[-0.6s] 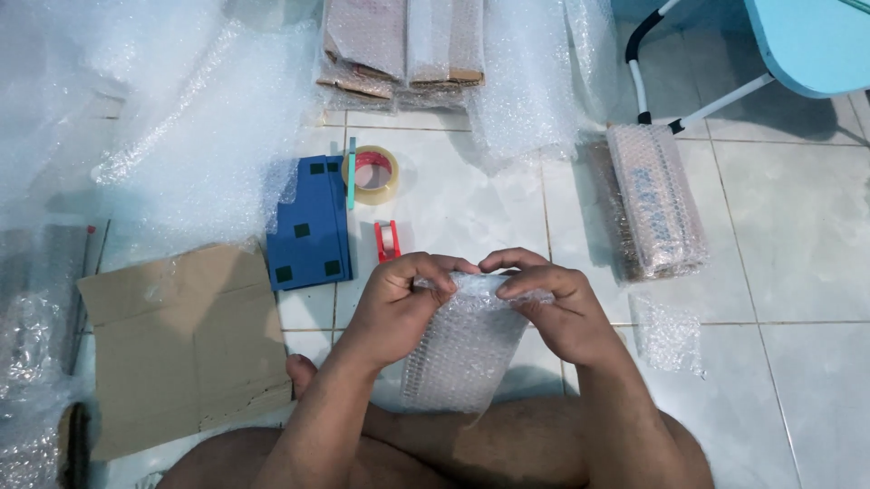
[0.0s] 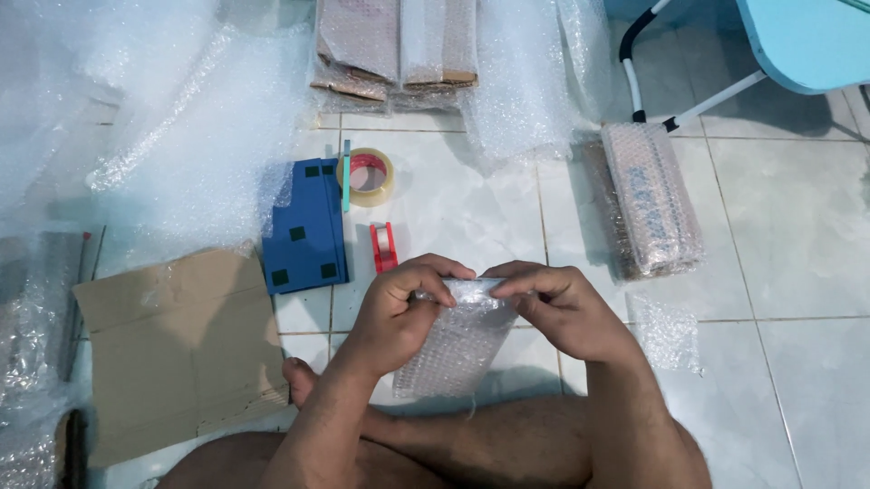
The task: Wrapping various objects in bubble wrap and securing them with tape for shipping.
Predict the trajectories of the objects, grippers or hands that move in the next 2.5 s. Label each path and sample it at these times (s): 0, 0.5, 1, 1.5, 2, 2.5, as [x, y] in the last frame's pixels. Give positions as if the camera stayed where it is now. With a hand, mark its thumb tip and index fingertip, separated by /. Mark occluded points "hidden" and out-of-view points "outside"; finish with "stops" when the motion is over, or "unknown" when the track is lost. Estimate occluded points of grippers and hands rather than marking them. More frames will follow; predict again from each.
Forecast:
flat bubble-wrapped package: [455, 340] [464, 332] [493, 326] [483, 349] [456, 354] [456, 354]
left hand: [443, 299]/[452, 312] [452, 295]/[462, 276] [450, 294]/[453, 281] [433, 328]/[420, 325] [382, 288]/[374, 268] [375, 280]/[382, 269]
right hand: [516, 300]/[493, 298] [512, 292]/[501, 299] [487, 272]/[481, 257] [468, 305]/[468, 285] [397, 264]/[401, 266] [380, 255]/[397, 262]

